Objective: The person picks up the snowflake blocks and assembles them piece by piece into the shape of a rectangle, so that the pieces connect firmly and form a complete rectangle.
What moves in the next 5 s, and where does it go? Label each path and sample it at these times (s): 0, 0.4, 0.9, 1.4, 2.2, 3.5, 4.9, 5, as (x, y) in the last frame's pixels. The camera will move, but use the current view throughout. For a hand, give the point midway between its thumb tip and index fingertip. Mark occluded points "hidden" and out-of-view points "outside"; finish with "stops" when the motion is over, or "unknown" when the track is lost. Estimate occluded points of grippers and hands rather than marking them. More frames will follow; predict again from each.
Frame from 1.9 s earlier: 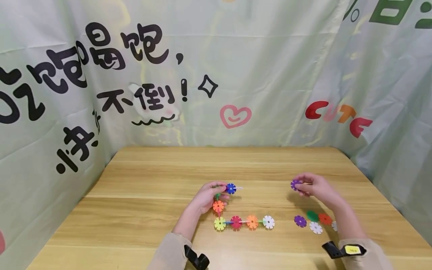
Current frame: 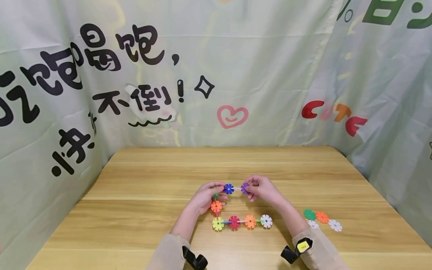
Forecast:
multicolored snowflake block assembly: (217, 207) (217, 207) (216, 207) (217, 206) (217, 206) (214, 220) stops
purple snowflake block: (246, 188) (245, 187) (245, 187) (245, 187) (242, 187) (234, 189) stops
right hand: (248, 189) (248, 187) (248, 188) (248, 186) (246, 188) (235, 189) (300, 187) (308, 189)

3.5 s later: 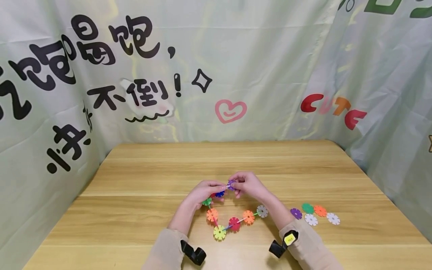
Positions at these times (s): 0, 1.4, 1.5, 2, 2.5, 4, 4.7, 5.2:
green snowflake block: (308, 208) (308, 208) (308, 208) (308, 208) (308, 208) (268, 185) (246, 182) (241, 183)
right hand: (233, 185) (299, 182) (306, 184) (312, 202) (311, 209) (271, 184) (250, 180) (246, 182)

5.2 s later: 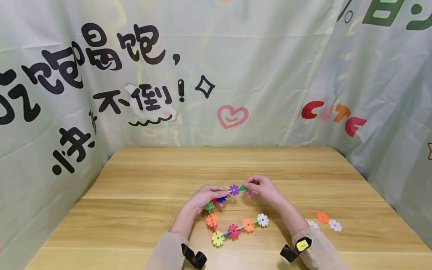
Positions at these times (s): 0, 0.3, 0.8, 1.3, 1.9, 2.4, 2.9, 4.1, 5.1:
multicolored snowflake block assembly: (212, 221) (212, 221) (212, 220) (211, 220) (212, 220) (217, 222) (217, 228) stops
green snowflake block: (243, 187) (242, 188) (242, 188) (242, 188) (242, 189) (241, 184) (235, 186) stops
right hand: (247, 186) (245, 188) (247, 188) (246, 188) (245, 189) (244, 182) (239, 184) (238, 184) (279, 180)

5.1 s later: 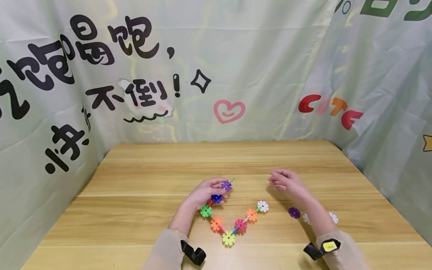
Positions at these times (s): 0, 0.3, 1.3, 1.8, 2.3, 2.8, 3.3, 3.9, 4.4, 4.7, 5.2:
purple snowflake block: (294, 213) (294, 213) (294, 212) (292, 206) (276, 189) (256, 180) (245, 178) (239, 174) (239, 175) (237, 176) (236, 178)
right hand: (276, 175) (291, 184) (297, 214) (294, 206) (279, 189) (260, 181) (248, 178) (242, 175) (242, 174) (241, 175) (239, 178)

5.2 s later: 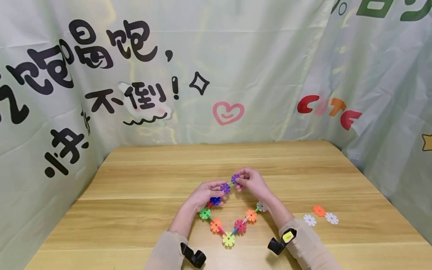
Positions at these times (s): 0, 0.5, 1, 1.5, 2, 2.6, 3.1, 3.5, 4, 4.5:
multicolored snowflake block assembly: (216, 226) (219, 229) (220, 233) (220, 236) stops
purple snowflake block: (225, 188) (225, 190) (222, 194) (219, 196) stops
purple snowflake block: (236, 179) (233, 178) (228, 180) (224, 182) stops
right hand: (239, 179) (235, 178) (231, 179) (231, 180) (251, 178) (283, 182) (312, 186) (326, 201) (322, 213) (321, 211)

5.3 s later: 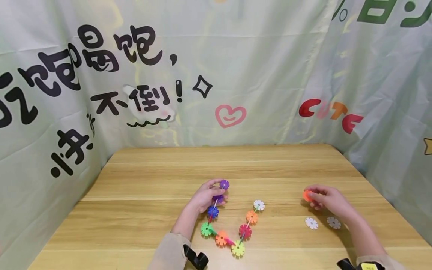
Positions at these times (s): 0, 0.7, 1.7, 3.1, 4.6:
orange snowflake block: (308, 196) (279, 181) (240, 185) (234, 185) (232, 189)
right hand: (311, 193) (281, 181) (244, 185) (238, 185) (236, 190)

